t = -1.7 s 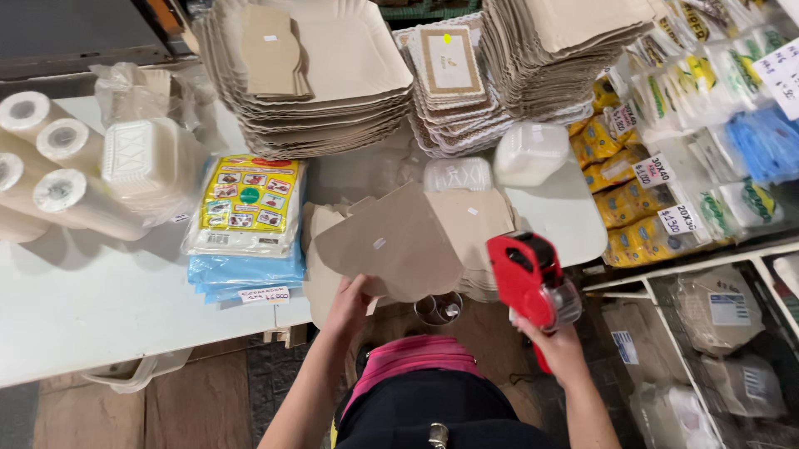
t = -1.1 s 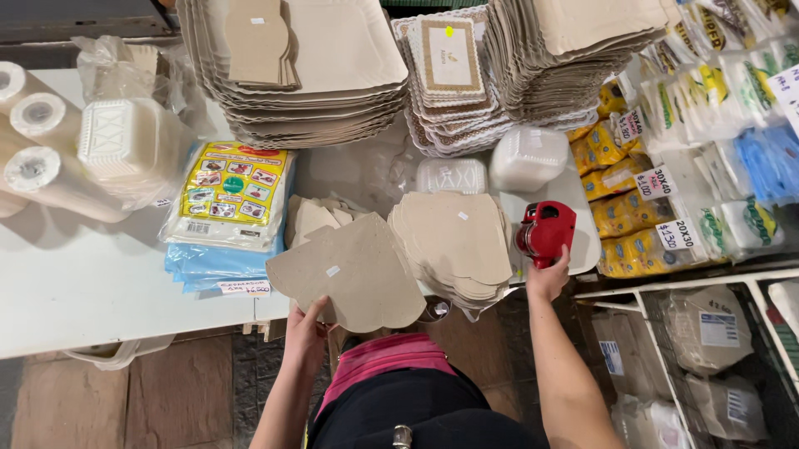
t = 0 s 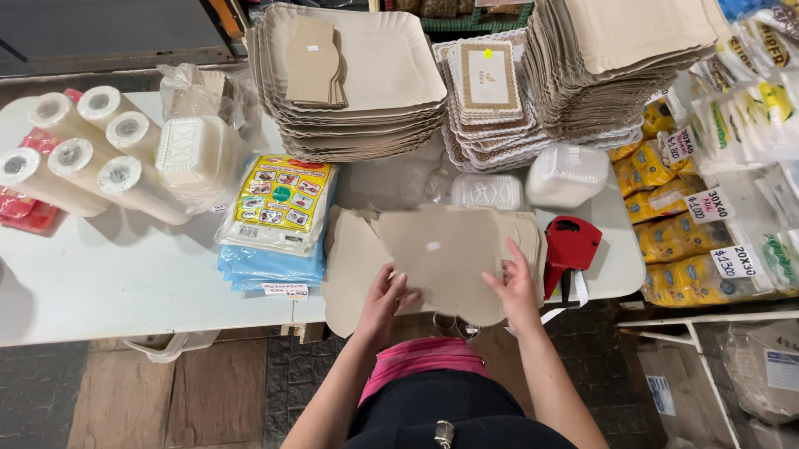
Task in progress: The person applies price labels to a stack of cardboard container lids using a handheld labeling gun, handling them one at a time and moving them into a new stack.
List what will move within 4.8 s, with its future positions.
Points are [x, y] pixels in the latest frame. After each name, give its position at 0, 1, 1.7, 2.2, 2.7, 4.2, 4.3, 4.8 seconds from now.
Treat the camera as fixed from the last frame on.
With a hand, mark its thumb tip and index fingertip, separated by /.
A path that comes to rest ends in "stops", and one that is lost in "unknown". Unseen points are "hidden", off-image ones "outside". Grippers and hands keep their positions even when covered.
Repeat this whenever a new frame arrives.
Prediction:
red price labeling gun: [569, 246] [569, 246] [569, 246] [569, 246] [573, 247] [506, 317] [495, 313] [489, 334]
flat scalloped cardboard lid: [443, 262] [509, 238] stops
flat scalloped cardboard lid: [355, 262] [384, 264] [402, 287] [503, 265] [423, 271] [438, 265] [438, 265] [449, 264]
left hand: [403, 276]/[404, 265] [374, 296]/[370, 268] [380, 293]/[375, 295] [413, 324]/[397, 283] [389, 284]/[390, 279] [416, 266]/[427, 261] [417, 269]/[429, 276] [409, 267]/[429, 263]
right hand: [487, 275]/[514, 242] [428, 282]/[424, 267] [414, 290]/[411, 278] [549, 282]/[547, 266] [569, 271]/[587, 269] [475, 347]/[467, 342] [470, 344]/[466, 336] [477, 366]/[479, 347]

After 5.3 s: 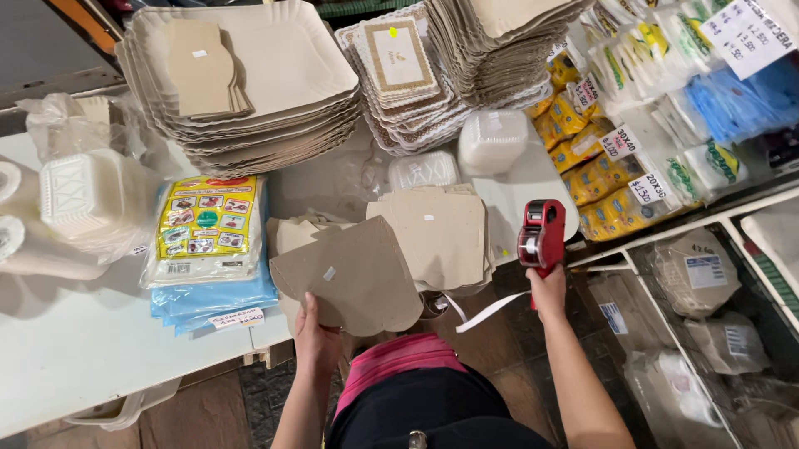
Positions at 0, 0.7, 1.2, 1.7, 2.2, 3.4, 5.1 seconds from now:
red price labeling gun: [542, 236] [510, 208] [510, 212] [510, 212] [510, 212] [510, 207] [522, 270]
flat scalloped cardboard lid: [348, 277] [339, 266] [406, 236] [427, 240] stops
flat scalloped cardboard lid: hidden hidden [313, 272] [313, 272] [405, 235] [368, 271] [353, 261]
left hand: [307, 295]/[319, 281] [307, 298]/[318, 284] [354, 281]/[348, 256] [322, 333]/[322, 300] [402, 302]/[414, 277] [342, 278]/[335, 276] [317, 280]/[328, 279]
right hand: [530, 271]/[542, 264] [504, 233]/[516, 231] [443, 252]/[466, 223] [465, 253]/[491, 223] [402, 271]/[403, 254] [498, 236]/[524, 232] [501, 305]/[530, 284]

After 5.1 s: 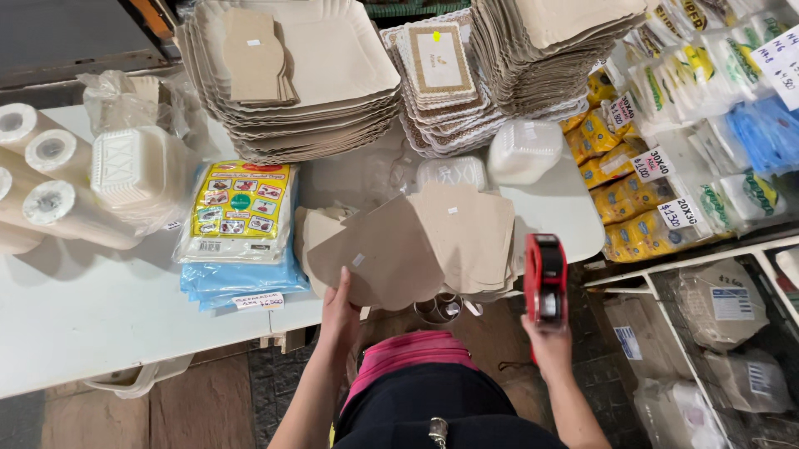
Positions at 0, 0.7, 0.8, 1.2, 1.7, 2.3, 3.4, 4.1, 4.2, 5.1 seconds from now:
red price labeling gun: [546, 282] [533, 220] [529, 218] [532, 220] [532, 220] [532, 220] [532, 220] [532, 220] [532, 220] [532, 213]
flat scalloped cardboard lid: [378, 256] [347, 278] [350, 279] [394, 259] [456, 235] stops
flat scalloped cardboard lid: hidden hidden hidden hidden [347, 258] [347, 258] [359, 291] [360, 281] [378, 261] [435, 257]
left hand: [343, 270]/[352, 271] [311, 300]/[324, 309] [313, 301]/[325, 311] [352, 279]/[356, 278] [372, 320]/[357, 285] [351, 307]/[354, 300] [350, 312]/[343, 304] [357, 297]/[356, 301] [382, 286]/[383, 281] [403, 256]/[387, 249]
right hand: [520, 315]/[551, 297] [521, 249]/[544, 247] [518, 248]/[540, 241] [435, 263]/[455, 227] [500, 256]/[519, 222] [428, 277]/[428, 256] [378, 286]/[375, 281] [363, 324]/[363, 271] [387, 311]/[389, 268] [533, 239]/[552, 236]

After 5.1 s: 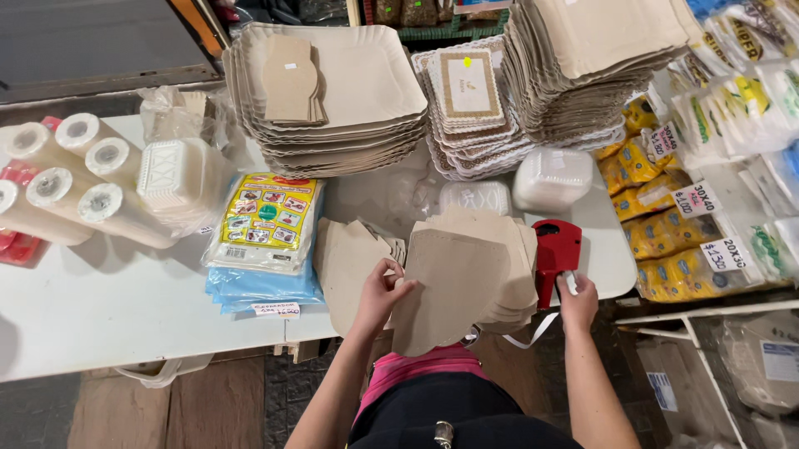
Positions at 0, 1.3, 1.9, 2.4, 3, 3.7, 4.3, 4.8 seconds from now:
red price labeling gun: [557, 248] [481, 318] [526, 338] [588, 275] [567, 255] stops
flat scalloped cardboard lid: [449, 287] [436, 288] [446, 283] [398, 320] [398, 329] [481, 248] stops
left hand: [416, 284]/[400, 276] [416, 276]/[425, 265] [397, 276]/[406, 260] [361, 320]/[377, 306] [362, 331]/[376, 319] [372, 315]/[353, 283] [380, 322]/[370, 289] [372, 324]/[367, 301]
right hand: [556, 276]/[577, 274] [470, 354]/[469, 342] [515, 376]/[525, 353] [570, 308]/[599, 308] [556, 280]/[574, 282] [533, 269]/[543, 259] [459, 288]/[479, 260] [417, 341]/[411, 328]

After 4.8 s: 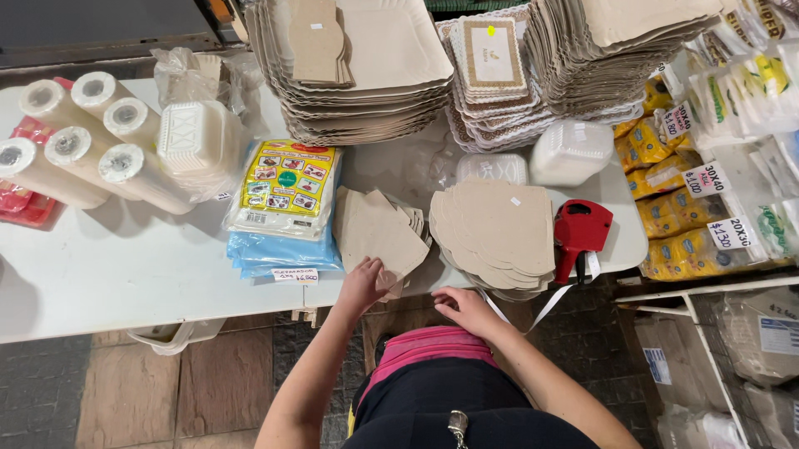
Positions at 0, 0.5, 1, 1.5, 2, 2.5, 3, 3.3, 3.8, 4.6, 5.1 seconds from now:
red price labeling gun: [582, 228] [582, 228] [582, 228] [582, 228] [582, 228] [585, 228] [589, 231] [644, 295] [531, 298] [610, 295] [598, 232]
flat scalloped cardboard lid: [380, 237] [390, 244] [381, 256] [418, 242] [500, 268] [465, 252] [457, 247] [453, 231] [478, 243] [447, 250] [427, 261]
left hand: [388, 293]/[383, 271] [393, 286]/[386, 281] [401, 284]/[386, 281] [375, 268]/[375, 274] [447, 288]/[445, 263] [451, 258]/[432, 263] [440, 256]/[426, 251] [433, 246]/[423, 243] [465, 264]/[464, 269] [424, 267]/[424, 261] [407, 282]/[405, 278]
right hand: [436, 307]/[430, 295] [398, 261]/[400, 246] [388, 266]/[397, 278] [449, 255]/[447, 261] [552, 275]/[548, 267] [569, 248]/[596, 254] [570, 262]/[595, 261] [592, 329]/[588, 311] [515, 326]/[525, 302] [590, 335]/[601, 311] [576, 254]/[599, 264]

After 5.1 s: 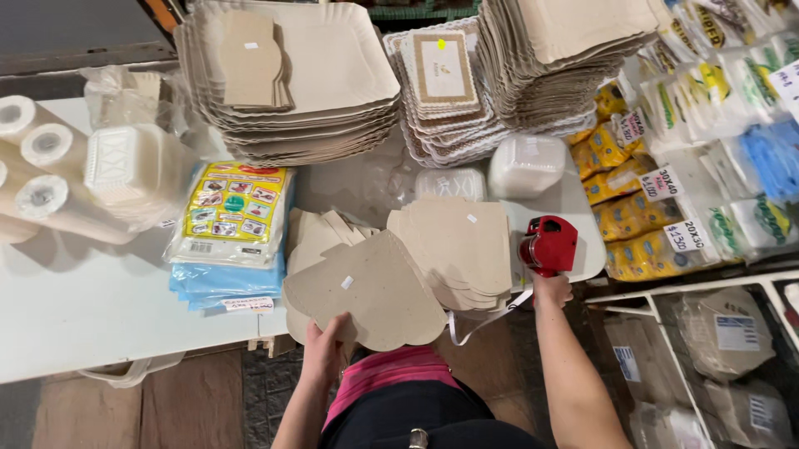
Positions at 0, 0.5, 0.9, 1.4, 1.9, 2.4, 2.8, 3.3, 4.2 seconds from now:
flat scalloped cardboard lid: [366, 293] [379, 290] [408, 282] [450, 255] stops
flat scalloped cardboard lid: hidden hidden hidden [331, 269] [331, 269] [331, 269] [331, 264] [416, 239] [383, 281]
left hand: [346, 315]/[347, 309] [363, 302]/[355, 300] [395, 291]/[387, 284] [349, 333]/[332, 298] [335, 331]/[332, 292] [325, 339]/[324, 293] [308, 314]/[326, 296] [410, 326]/[367, 263] [358, 302]/[356, 291]
right hand: [529, 268]/[552, 276] [521, 264]/[547, 270] [455, 293]/[475, 260] [491, 281]/[525, 259] [476, 302]/[490, 277] [462, 302]/[469, 281] [447, 308]/[451, 287] [439, 265]/[440, 255] [519, 269]/[552, 271]

